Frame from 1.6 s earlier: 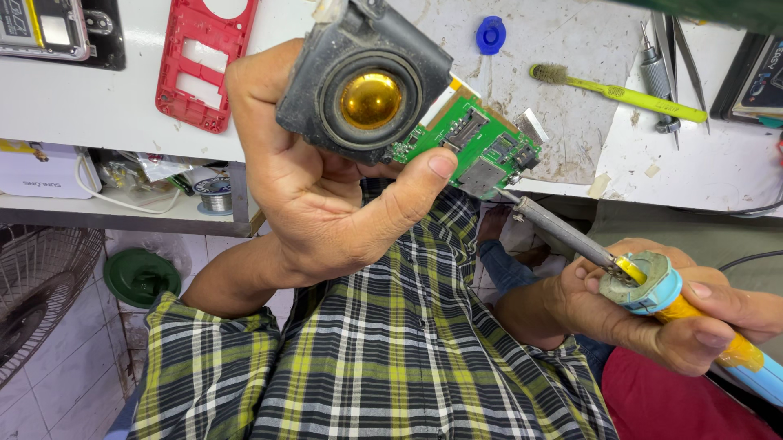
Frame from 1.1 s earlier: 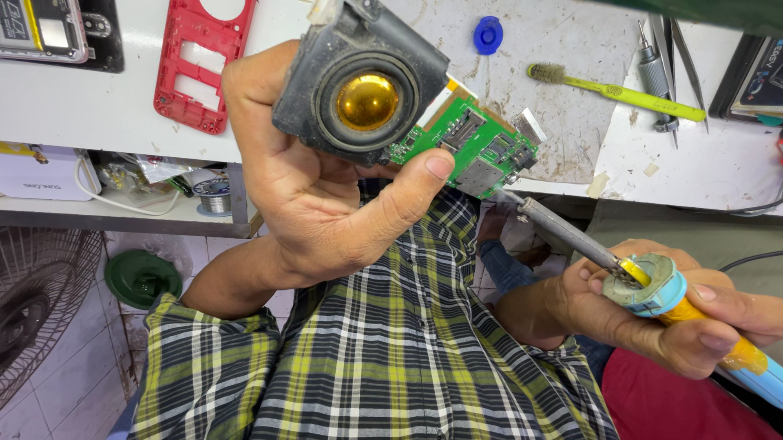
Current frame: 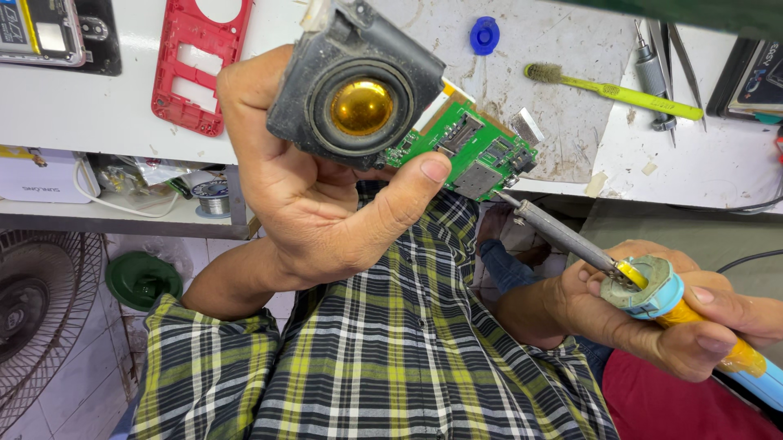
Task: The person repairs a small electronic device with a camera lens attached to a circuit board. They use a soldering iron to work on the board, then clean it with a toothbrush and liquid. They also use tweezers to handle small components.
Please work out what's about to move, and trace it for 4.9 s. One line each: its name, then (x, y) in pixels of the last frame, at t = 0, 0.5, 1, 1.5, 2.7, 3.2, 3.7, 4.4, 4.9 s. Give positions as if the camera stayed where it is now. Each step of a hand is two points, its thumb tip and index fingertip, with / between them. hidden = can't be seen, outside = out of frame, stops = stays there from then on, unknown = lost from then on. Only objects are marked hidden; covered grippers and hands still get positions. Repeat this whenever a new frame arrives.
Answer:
blue and yellow soldering iron: (650, 290) (646, 288) (643, 289) (646, 290) (651, 310) (650, 307) (654, 306) (652, 307) (712, 347)
left hand: (428, 162)/(328, 72) (429, 163)/(333, 71) (427, 164)/(328, 75) (421, 162)/(326, 71) (426, 171)/(337, 70) (430, 172)/(340, 74) (434, 170)/(342, 70) (430, 172)/(340, 75) (420, 165)/(339, 52)
right hand: (587, 281)/(697, 335) (584, 282)/(705, 332) (584, 282)/(699, 336) (593, 297)/(713, 329) (606, 312)/(711, 336) (584, 291)/(713, 360) (590, 294)/(715, 368) (592, 297)/(709, 375) (751, 436)/(734, 333)

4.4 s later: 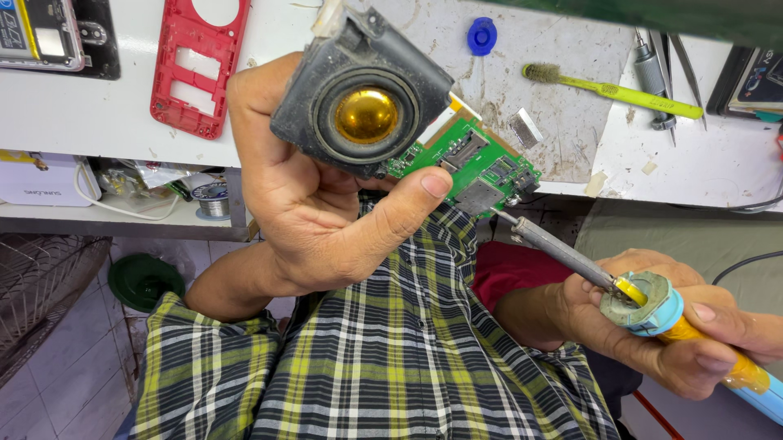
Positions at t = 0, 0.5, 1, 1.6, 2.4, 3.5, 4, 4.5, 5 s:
green circuit board with black and gold lens module: (415, 137) (414, 125) (418, 130) (420, 131) (418, 110) (418, 131) stops
blue and yellow soldering iron: (648, 306) (708, 345) (715, 343) (745, 333) outside hidden hidden hidden hidden
left hand: (427, 172)/(338, 77) (417, 165)/(337, 54) (424, 173)/(344, 63) (424, 177)/(339, 58) (412, 132)/(394, 63) (409, 146)/(397, 60) (393, 147)/(381, 89) (342, 165)/(332, 130) (358, 175)/(356, 144)
right hand: (589, 295)/(704, 373) (745, 432)/(729, 331) (739, 410)/(726, 326) (781, 396)/(751, 316) outside (417, 204)/(434, 179) (415, 209)/(431, 185) (416, 206)/(429, 188) (415, 203)/(430, 186)

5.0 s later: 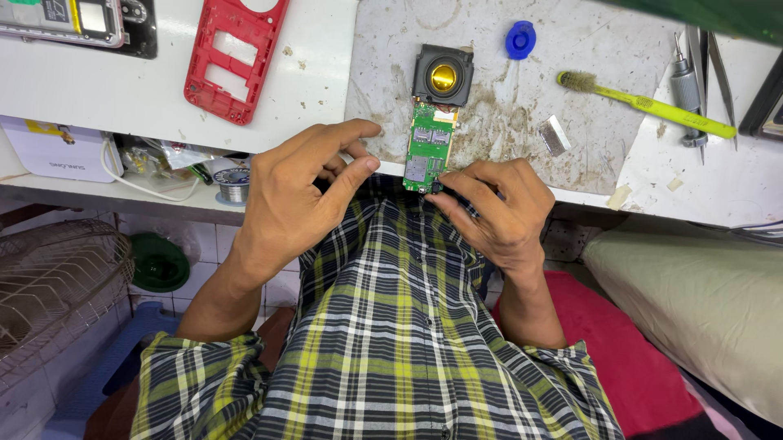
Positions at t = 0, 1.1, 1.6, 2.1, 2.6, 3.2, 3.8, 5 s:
long silver tweezers: (696, 66) (696, 66) (696, 66) (696, 66) (696, 66) hidden hidden (583, 149)
small green scrap circuit board: hidden hidden (186, 173) (199, 160) (153, 153) (338, 220) hidden hidden
left hand: (372, 160)/(372, 125) (284, 164)/(273, 142) (170, 165)/(168, 156) (194, 164)/(198, 144) (146, 178)/(142, 164) (358, 212)/(344, 216) (412, 175)/(414, 192) (433, 179)/(426, 187)
right hand: (429, 195)/(447, 178) (422, 218)/(451, 176) (456, 185)/(484, 156) (453, 184)/(478, 155) (475, 212)/(490, 177) (706, 92)/(731, 72) (699, 35)/(709, 32) (595, 126)/(519, 139)

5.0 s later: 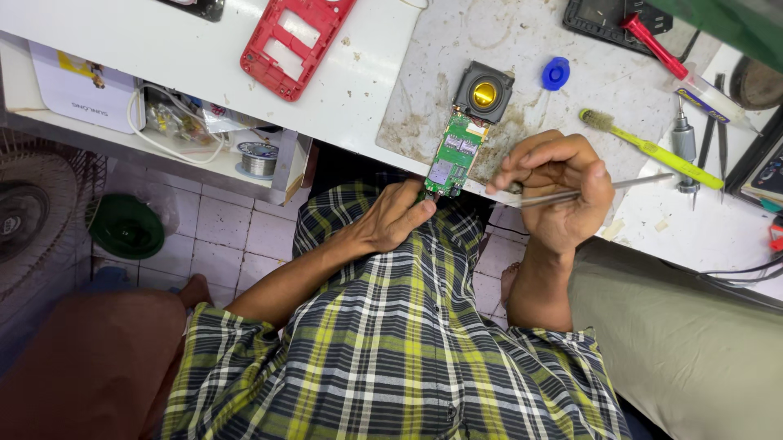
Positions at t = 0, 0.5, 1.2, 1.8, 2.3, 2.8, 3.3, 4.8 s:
long silver tweezers: (587, 191) (537, 195) (532, 194) (535, 220) (520, 224) (524, 227) (518, 227) (505, 234)
left hand: (449, 195)/(437, 201) (446, 201)/(429, 200) (459, 201)/(439, 193) (456, 196)/(445, 194) (462, 196)/(448, 196) (459, 195)/(453, 191) (462, 194)/(449, 193) (465, 196)/(448, 197)
right hand: (603, 173)/(532, 172) (515, 182)/(516, 171) (502, 182)/(509, 168) (491, 209)/(511, 198) (472, 212)/(496, 206) (480, 214)/(508, 207) (485, 214)/(507, 210) (472, 222)/(496, 221)

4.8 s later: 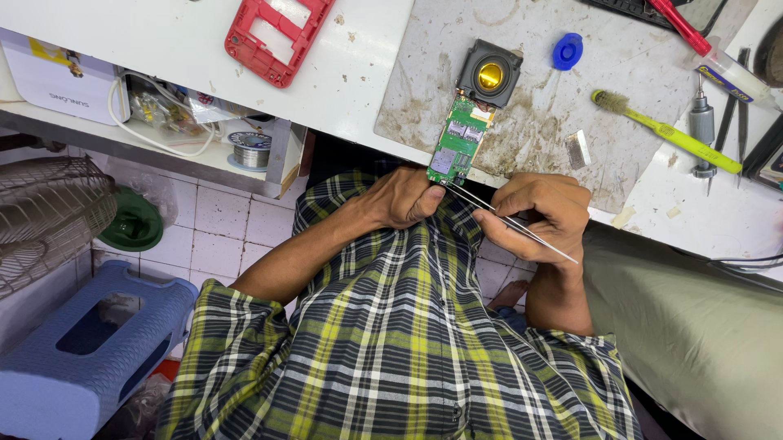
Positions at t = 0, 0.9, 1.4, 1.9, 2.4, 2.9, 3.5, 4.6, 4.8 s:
left hand: (469, 184)/(450, 185) (463, 185)/(447, 184) (470, 186)/(451, 183) (470, 184)/(452, 184) (472, 185)/(452, 184) (467, 198)/(431, 195) (453, 186)/(454, 145) (246, 130)/(219, 125) (253, 133)/(234, 122)
right hand: (477, 210)/(502, 209) (477, 211)/(502, 210) (475, 208)/(503, 210) (475, 207)/(507, 216) (474, 212)/(505, 220) (475, 214)/(505, 219) (475, 209)/(504, 213) (470, 217)/(501, 228) (469, 216)/(501, 228)

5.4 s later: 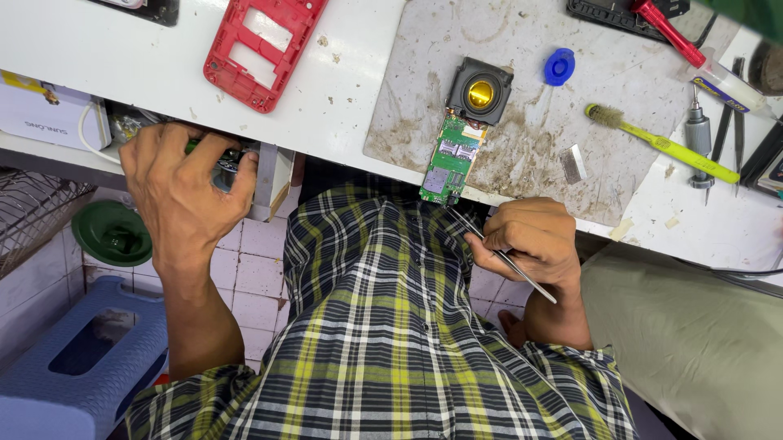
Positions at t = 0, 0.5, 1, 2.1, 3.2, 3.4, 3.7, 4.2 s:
long silver tweezers: (503, 254) (500, 252) (503, 255) (485, 213) (609, 229) (677, 235) (669, 210) (598, 161)
small green scrap circuit board: (196, 147) hidden hidden hidden hidden hidden (221, 155) (212, 165)
left hand: (246, 160)/(234, 148) (245, 159)/(232, 149) (234, 170)/(232, 149) (231, 164)/(226, 151) (235, 165)/(228, 151) (235, 167)/(228, 147) (232, 171)/(222, 145) (412, 219)/(424, 210)
right hand: (464, 237)/(496, 246) (464, 235)/(491, 240) (468, 236)/(492, 241) (437, 213)/(467, 193) (581, 196)/(602, 172) (632, 212)/(626, 188) (623, 190)/(641, 170) (591, 171)/(617, 165)

